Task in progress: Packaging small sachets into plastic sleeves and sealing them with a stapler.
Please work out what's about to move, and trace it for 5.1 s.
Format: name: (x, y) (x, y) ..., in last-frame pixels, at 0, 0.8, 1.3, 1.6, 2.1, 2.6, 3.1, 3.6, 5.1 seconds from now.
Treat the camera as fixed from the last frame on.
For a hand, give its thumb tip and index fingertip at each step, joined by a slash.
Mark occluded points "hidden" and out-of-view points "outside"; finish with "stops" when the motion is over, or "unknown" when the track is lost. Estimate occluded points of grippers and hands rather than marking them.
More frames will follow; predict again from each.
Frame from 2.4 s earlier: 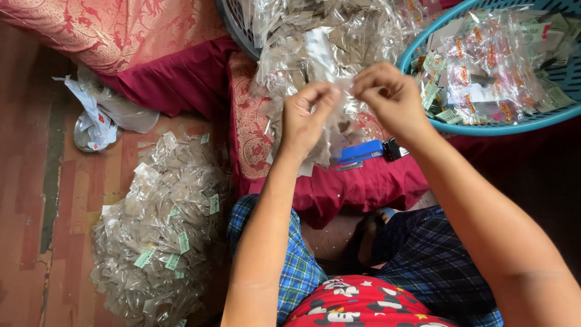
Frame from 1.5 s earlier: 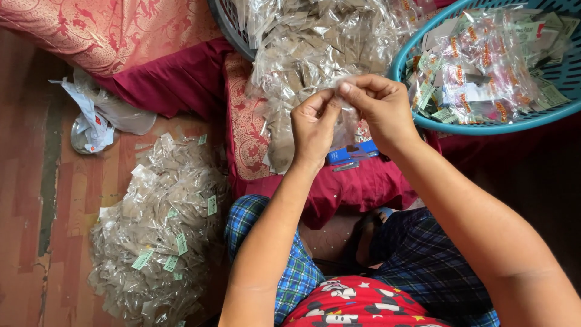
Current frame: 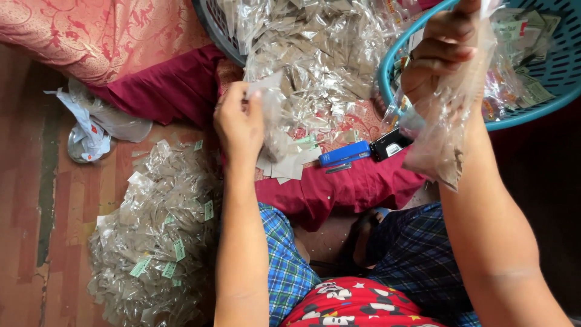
blue stapler: (345, 153) (345, 153) (345, 153) (345, 153) (336, 154) (389, 49) (376, 67) (384, 60) (330, 151)
bunch of clear sachets: (449, 118) (337, 127) (338, 125) (337, 128) (289, 101) (344, 118) (350, 122) (365, 129) (283, 121)
folded paper label card: (264, 89) (325, 72) (340, 82) (339, 84) (281, 67) (350, 90) (355, 93) (368, 95) (272, 84)
left hand: (254, 93)/(253, 95) (313, 91)/(319, 86) (323, 96)/(326, 91) (324, 99)/(321, 116) (274, 84)/(277, 106) (340, 103)/(339, 109) (346, 100)/(342, 121) (358, 109)/(357, 117) (259, 85)/(266, 98)
right hand: (475, 4)/(475, 4) (324, 86)/(365, 28) (336, 91)/(345, 89) (335, 93)/(340, 84) (346, 159)/(340, 146) (397, 19)/(388, 33) (395, 41)/(371, 66) (425, 28)/(388, 43) (373, 133)/(373, 131)

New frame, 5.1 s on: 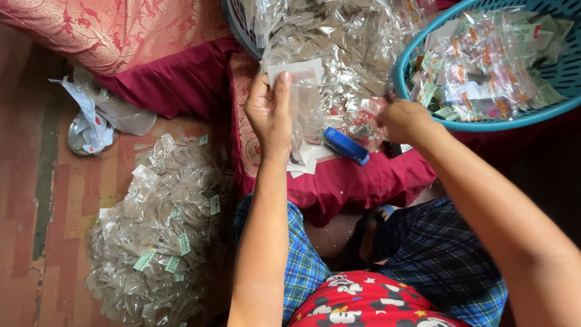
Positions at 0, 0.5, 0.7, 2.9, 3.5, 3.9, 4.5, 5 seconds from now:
black hole punch: (398, 145) (392, 95) (384, 91) (403, 115) stops
bunch of clear sachets: (305, 111) (324, 123) (334, 125) hidden hidden hidden hidden hidden
folded paper label card: (296, 73) (335, 90) (345, 99) (224, 223) stops
bunch of clear sachets: hidden hidden hidden hidden (289, 57) (286, 69) (291, 76) (344, 66)
left hand: (283, 73)/(288, 87) (321, 80)/(323, 97) (333, 84)/(332, 101) (304, 113)/(303, 109) (313, 54)/(313, 43) (297, 83)/(295, 61) (294, 77)/(293, 63) (351, 67)/(350, 64)
right hand: (382, 129)/(382, 127) (403, 104)/(397, 92) (390, 89)/(396, 33) unknown

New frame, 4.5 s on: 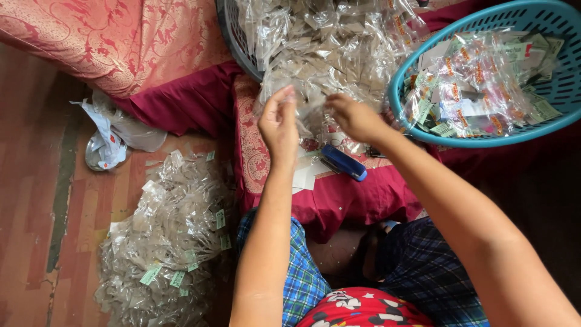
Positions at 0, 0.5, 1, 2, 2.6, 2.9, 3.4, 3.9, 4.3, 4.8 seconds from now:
bunch of clear sachets: (289, 98) (338, 89) (329, 105) (347, 106) (352, 103) (358, 106) (356, 108) (349, 107) (314, 97) (333, 110)
left hand: (291, 99)/(290, 86) (343, 89)/(343, 87) (333, 84)/(331, 82) (351, 95)/(352, 105) (340, 96)/(316, 69) (351, 104)/(323, 68) (352, 98)/(318, 67) (348, 100)/(353, 97) (307, 87)/(315, 91) (335, 92)/(337, 93)
right hand: (334, 116)/(326, 109) (354, 100)/(342, 101) (345, 118)/(336, 127) (354, 86)/(349, 90) (361, 77)/(360, 73) (359, 81)/(400, 40) (355, 85)/(405, 42) (355, 87)/(354, 86) (366, 114)/(359, 108) (347, 113)/(341, 110)

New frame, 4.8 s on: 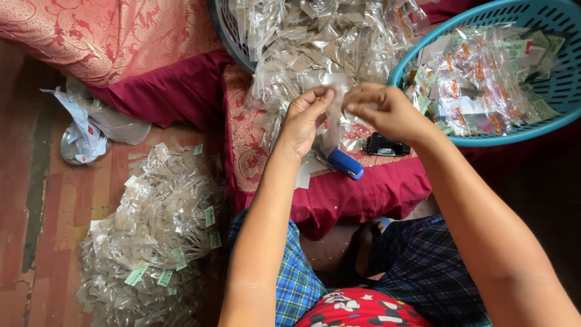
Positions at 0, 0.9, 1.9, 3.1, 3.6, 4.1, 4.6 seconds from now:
turquoise plastic basket of labels: (488, 73) (488, 73) (488, 73) (494, 70) (496, 45) (496, 34) (501, 31)
bunch of clear sachets: (332, 109) (335, 106) (347, 110) (328, 104) (324, 103) (329, 102) (335, 104)
left hand: (334, 89)/(336, 90) (333, 92)/(338, 94) (349, 90)/(353, 94) (326, 92)/(332, 96) (321, 94)/(329, 93) (326, 92)/(333, 92) (336, 94)/(343, 99)
right hand: (347, 112)/(340, 108) (366, 73)/(365, 65) (355, 82)/(366, 66) (397, 110)/(415, 82) (472, 118)/(460, 97) (483, 108)/(486, 77) (397, 65)/(413, 92)

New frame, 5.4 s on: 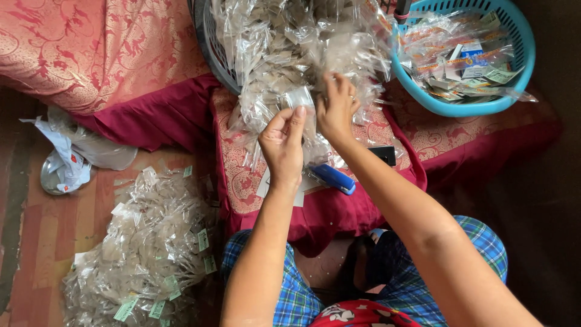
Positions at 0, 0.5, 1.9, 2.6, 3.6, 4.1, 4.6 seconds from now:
bunch of clear sachets: (304, 120) (295, 123) (342, 144) (330, 157) (307, 127) (329, 134) (324, 127)
left hand: (300, 110)/(306, 116) (291, 105)/(297, 107) (346, 139)/(344, 142) (335, 143)/(336, 145) (305, 117)/(310, 119) (324, 122)/(329, 126) (321, 120)/(325, 123)
right hand: (320, 97)/(323, 76) (338, 97)/(334, 82) (357, 88)/(340, 86) (363, 89)/(366, 94) (345, 96)/(345, 89) (326, 114)/(327, 111) (329, 102)/(328, 97)

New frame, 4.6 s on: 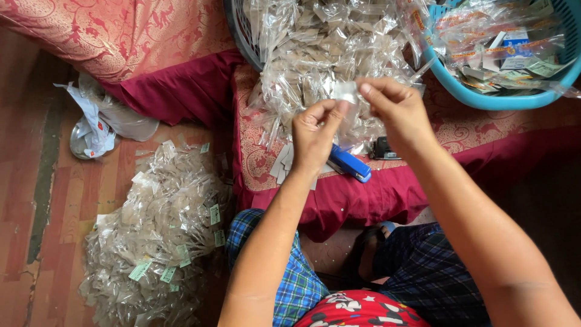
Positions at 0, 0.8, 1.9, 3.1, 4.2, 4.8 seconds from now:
bunch of clear sachets: (348, 114) (343, 119) (345, 120) (390, 136) (388, 125) (425, 92)
left hand: (346, 105)/(349, 109) (341, 109)/(343, 118) (335, 101)/(340, 102) (334, 96)/(361, 101) (368, 133)/(377, 123) (335, 139)/(337, 121)
right hand: (356, 87)/(355, 82) (374, 92)/(374, 82) (375, 75)/(377, 69) (412, 99)/(398, 102) (404, 71)/(403, 73) (493, 24)/(482, 34)

